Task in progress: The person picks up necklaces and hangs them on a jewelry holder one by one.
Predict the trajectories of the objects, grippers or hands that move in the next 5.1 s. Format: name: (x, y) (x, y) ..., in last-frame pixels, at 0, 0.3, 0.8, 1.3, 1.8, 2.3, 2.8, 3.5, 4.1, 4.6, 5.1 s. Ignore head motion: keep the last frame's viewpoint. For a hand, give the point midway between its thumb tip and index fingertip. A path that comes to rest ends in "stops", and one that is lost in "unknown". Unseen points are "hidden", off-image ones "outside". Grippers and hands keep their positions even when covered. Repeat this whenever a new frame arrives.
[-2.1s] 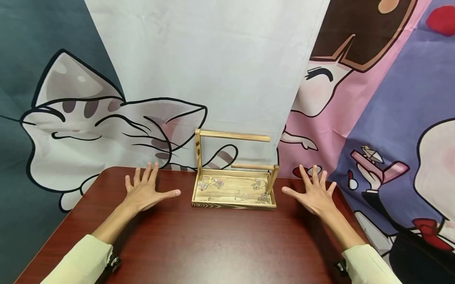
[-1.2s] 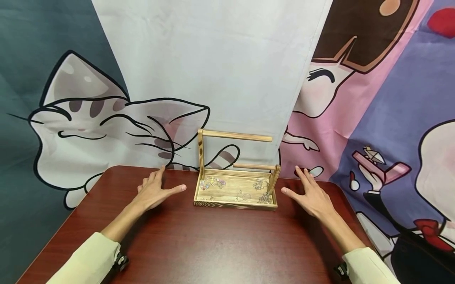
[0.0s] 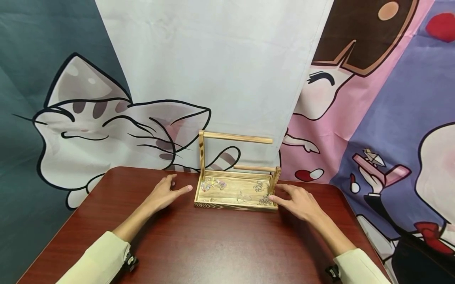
left hand: (181, 181) (185, 181) (189, 183) (194, 186) (195, 188) stops
right hand: (273, 191) (269, 192) (261, 192) (256, 194) (251, 195) (249, 195) (247, 196) (242, 197) stops

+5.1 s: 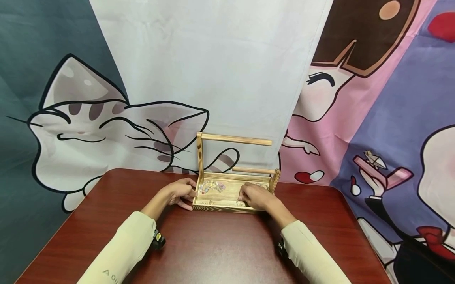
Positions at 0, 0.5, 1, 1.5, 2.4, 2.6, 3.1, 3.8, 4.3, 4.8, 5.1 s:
thin silver chain necklace: (240, 200) (241, 201) (242, 201) (243, 199) (244, 196) (244, 195) (245, 190) (248, 185) (248, 184) (252, 177) (255, 170)
right hand: (240, 199) (239, 199) (242, 195) (242, 195) (245, 185) (246, 183) (250, 174) (254, 163) (255, 161) (260, 152) (264, 145)

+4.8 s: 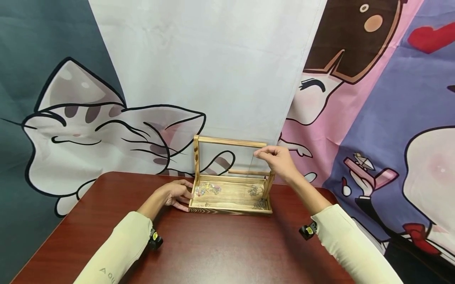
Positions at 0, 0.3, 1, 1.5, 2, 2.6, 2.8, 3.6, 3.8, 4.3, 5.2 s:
thin silver chain necklace: (248, 178) (252, 171) (258, 159) (264, 150) (269, 143) (268, 144) (268, 144) (266, 144) (265, 145) (261, 147) (254, 150)
right hand: (256, 154) (259, 147) (267, 133) (274, 122) (277, 113) (276, 116) (276, 116) (272, 117) (272, 117) (268, 119) (260, 122)

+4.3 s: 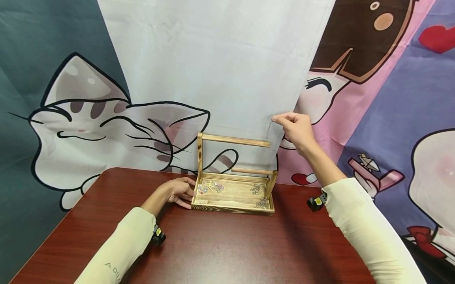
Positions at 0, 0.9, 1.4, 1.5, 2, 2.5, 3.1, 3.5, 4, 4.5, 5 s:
thin silver chain necklace: (265, 146) (258, 149) (254, 150) (253, 150) (249, 150) (244, 151) (238, 151) (233, 151) (225, 152) (220, 154) (215, 154)
right hand: (272, 118) (265, 121) (259, 122) (258, 122) (254, 123) (248, 124) (240, 123) (233, 125) (225, 127) (219, 127) (213, 127)

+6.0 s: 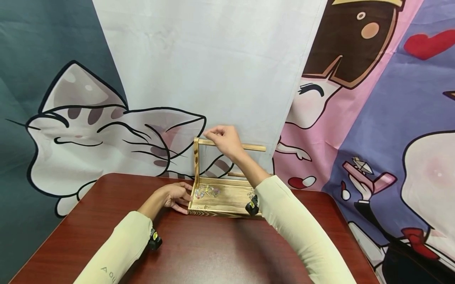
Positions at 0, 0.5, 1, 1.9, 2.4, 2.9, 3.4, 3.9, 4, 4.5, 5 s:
right hand: (204, 134) (208, 140) (219, 145) (230, 157) (231, 165) (230, 173) (225, 183) (223, 190) (223, 191) (223, 191) (217, 192)

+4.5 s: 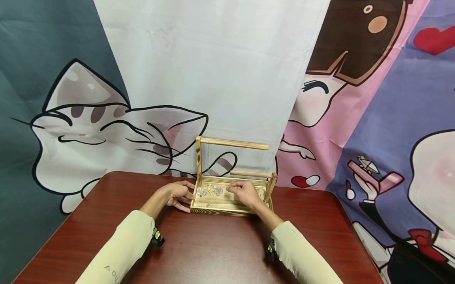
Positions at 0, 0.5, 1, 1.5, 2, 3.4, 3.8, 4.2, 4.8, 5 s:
gold necklace with pastel beads: (210, 190) (210, 190) (210, 190) (210, 190) (212, 190) (216, 195) (218, 195) (223, 193) (231, 189) (233, 184)
right hand: (226, 190) (220, 190) (217, 190) (217, 190) (221, 191) (221, 190) (222, 187) (226, 180) (233, 169) (236, 166)

